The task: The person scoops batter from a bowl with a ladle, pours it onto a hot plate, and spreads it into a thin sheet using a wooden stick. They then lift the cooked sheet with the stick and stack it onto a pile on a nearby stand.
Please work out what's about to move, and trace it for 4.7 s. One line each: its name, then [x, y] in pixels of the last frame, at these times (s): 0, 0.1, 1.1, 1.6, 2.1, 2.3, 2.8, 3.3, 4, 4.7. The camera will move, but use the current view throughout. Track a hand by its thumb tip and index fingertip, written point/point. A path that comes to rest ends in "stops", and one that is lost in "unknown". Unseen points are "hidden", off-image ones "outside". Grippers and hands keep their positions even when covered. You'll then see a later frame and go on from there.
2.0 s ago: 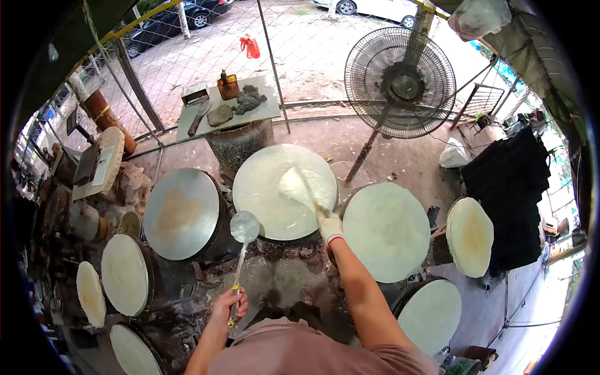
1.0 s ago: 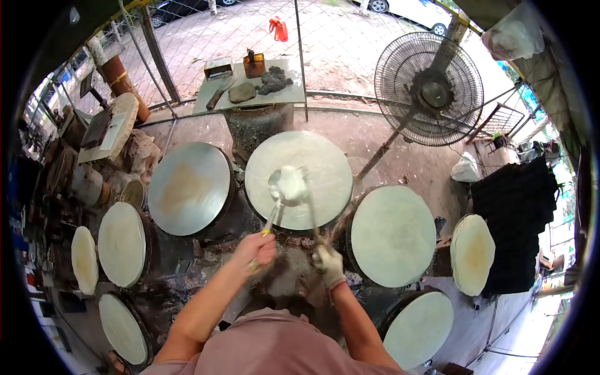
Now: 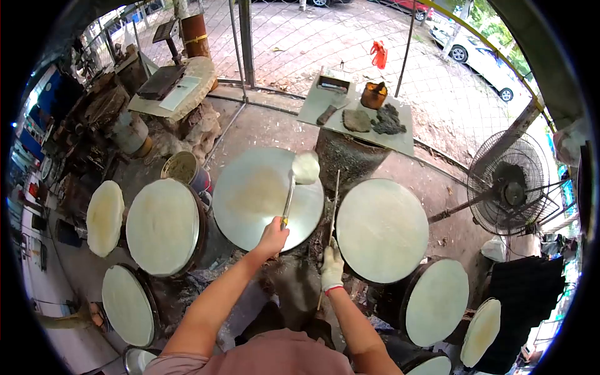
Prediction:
metal ladle with yellow handle: [290, 197] [283, 190] [230, 173] [212, 186] [198, 210] [196, 208] [164, 232] [165, 277] [185, 291] [152, 317]
long wooden stick: [332, 230] [314, 228] [280, 192] [263, 188] [265, 191] [257, 194] [272, 198] [277, 174] [285, 219] [233, 272]
left hand: [286, 230]/[282, 224] [274, 222]/[270, 216] [208, 202]/[214, 186] [186, 217]/[193, 202] [181, 245]/[184, 228] [189, 245]/[186, 230] [189, 264]/[187, 258] [194, 299]/[190, 294] [216, 315]/[211, 308] [170, 344]/[169, 336]
right hand: [328, 249]/[330, 241] [315, 245]/[319, 238] [282, 207]/[284, 207] [270, 202]/[272, 200] [274, 203]/[276, 202] [269, 200]/[270, 199] [279, 194]/[278, 197] [290, 185]/[289, 190] [302, 216]/[300, 218] [240, 282]/[240, 278]

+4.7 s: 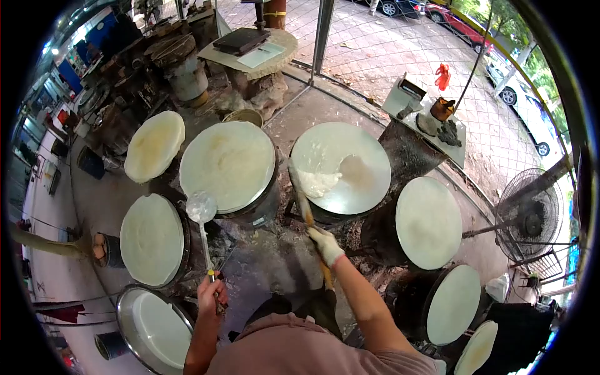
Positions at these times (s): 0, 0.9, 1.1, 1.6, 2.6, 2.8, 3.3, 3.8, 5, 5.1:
metal ladle with yellow handle: [205, 247] [205, 259] [230, 263] [307, 256] [297, 239] [312, 239] [330, 251] [333, 208] [156, 308] [143, 317]
long wooden stick: [308, 218] [337, 230] [336, 240] [386, 206] [390, 199] [374, 195] [375, 184] [388, 210] [219, 230] [184, 221]
left hand: [217, 281]/[218, 273] [213, 297]/[216, 287] [238, 301]/[240, 291] [314, 297]/[314, 286] [298, 277]/[300, 268] [312, 276]/[315, 268] [329, 279]/[331, 276] [341, 234]/[338, 236] [174, 322]/[175, 323] [156, 329]/[157, 329]
right hand: [315, 229]/[312, 227] [328, 237]/[328, 237] [336, 251]/[336, 249] [388, 224]/[386, 225] [384, 211]/[382, 207] [382, 204]/[380, 201] [382, 195]/[379, 194] [391, 223]/[384, 220] [219, 244]/[223, 243] [184, 232]/[191, 232]

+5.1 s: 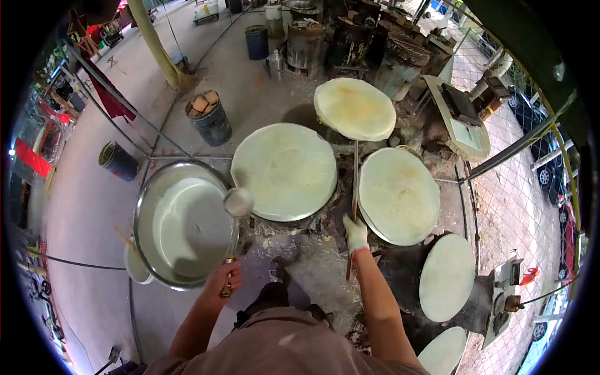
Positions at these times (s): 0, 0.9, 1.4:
metal ladle with yellow handle: [233, 239] [179, 213] [259, 201]
long wooden stick: [354, 208] [338, 164] [440, 211]
thin round cooked sheet: [284, 172] [286, 158] [392, 193]
left hand: [238, 264]/[237, 264] [181, 232]/[184, 231] [255, 218]/[259, 218]
right hand: [347, 217]/[347, 219] [322, 169]/[326, 169] [430, 211]/[428, 214]

